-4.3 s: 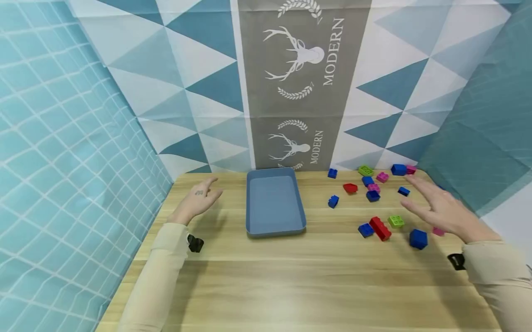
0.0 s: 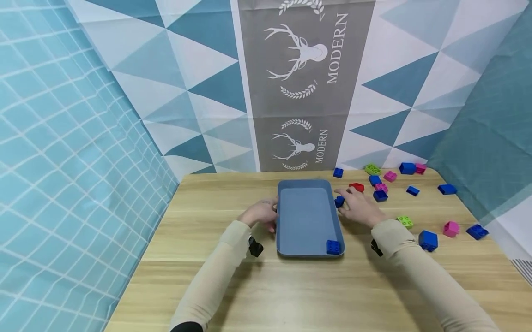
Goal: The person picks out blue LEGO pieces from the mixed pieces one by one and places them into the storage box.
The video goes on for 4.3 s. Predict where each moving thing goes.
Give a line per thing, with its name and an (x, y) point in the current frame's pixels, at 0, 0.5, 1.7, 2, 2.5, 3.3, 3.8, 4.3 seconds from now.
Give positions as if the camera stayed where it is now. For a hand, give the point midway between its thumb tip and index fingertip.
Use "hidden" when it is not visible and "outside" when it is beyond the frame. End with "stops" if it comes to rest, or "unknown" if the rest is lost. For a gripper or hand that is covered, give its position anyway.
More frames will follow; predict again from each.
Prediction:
small blue LEGO brick: (339, 201) (341, 205) (315, 236) (313, 244) (312, 245) stops
right hand: (334, 201) (336, 207) (312, 239) (312, 248) (311, 251) (315, 231) (370, 195) (374, 195)

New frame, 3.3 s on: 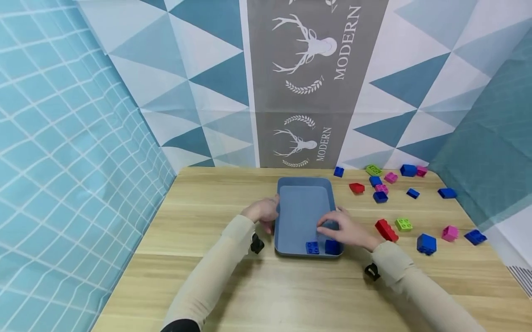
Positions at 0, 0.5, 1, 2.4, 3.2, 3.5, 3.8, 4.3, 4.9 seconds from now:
dark blue LEGO brick: (380, 196) (380, 196) (379, 195) (329, 203) (298, 232) (290, 237) (287, 244) stops
right hand: (315, 231) (371, 196) (374, 196) (324, 205) (293, 235) (285, 242) (282, 249) (282, 245) (310, 211)

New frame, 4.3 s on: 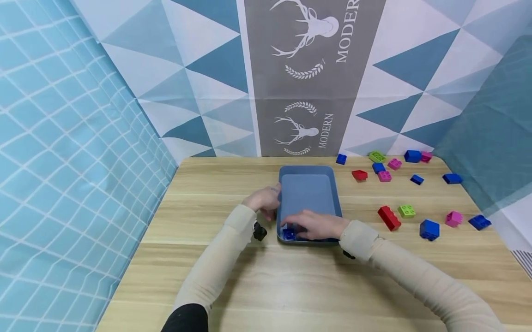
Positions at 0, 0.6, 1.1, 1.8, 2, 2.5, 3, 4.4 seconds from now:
blue LEGO brick: (341, 159) (341, 159) (341, 159) (339, 162) (340, 165) (340, 166) (333, 176) (332, 209)
right hand: (284, 234) (312, 200) (339, 168) (337, 166) (338, 167) (336, 170) (329, 178) (324, 214)

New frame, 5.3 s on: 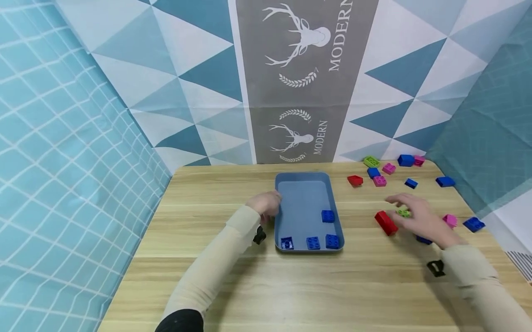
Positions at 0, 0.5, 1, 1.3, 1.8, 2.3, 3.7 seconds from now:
tall blue LEGO block: (424, 238) (424, 238) (421, 227) (404, 215) (365, 202) (331, 202) (308, 214)
right hand: (384, 209) (424, 234) (418, 232) (401, 220) (364, 207) (328, 206) (313, 205)

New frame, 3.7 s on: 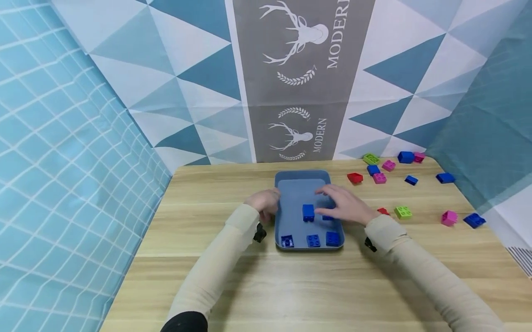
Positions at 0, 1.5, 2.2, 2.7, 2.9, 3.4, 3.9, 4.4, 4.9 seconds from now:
blue sloped LEGO brick: (474, 220) (469, 214) (396, 181) (326, 184) (306, 194) (288, 209) (283, 214) stops
right hand: (313, 203) (470, 214) (390, 181) (322, 186) (302, 194) (283, 209) (278, 217) (297, 191) (355, 170)

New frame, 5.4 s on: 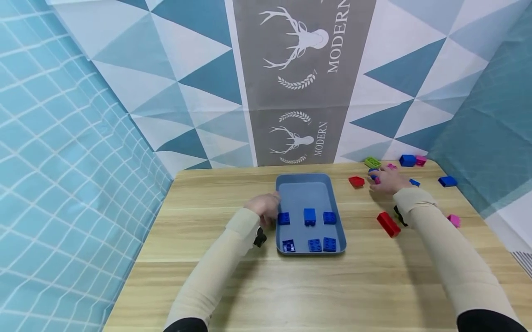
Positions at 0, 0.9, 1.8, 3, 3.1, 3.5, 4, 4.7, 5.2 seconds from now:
bright blue LEGO brick: (373, 172) (369, 171) (328, 183) (322, 194) stops
right hand: (369, 181) (366, 180) (327, 184) (323, 198) (323, 198) (323, 197) (329, 183) (398, 172) (405, 169)

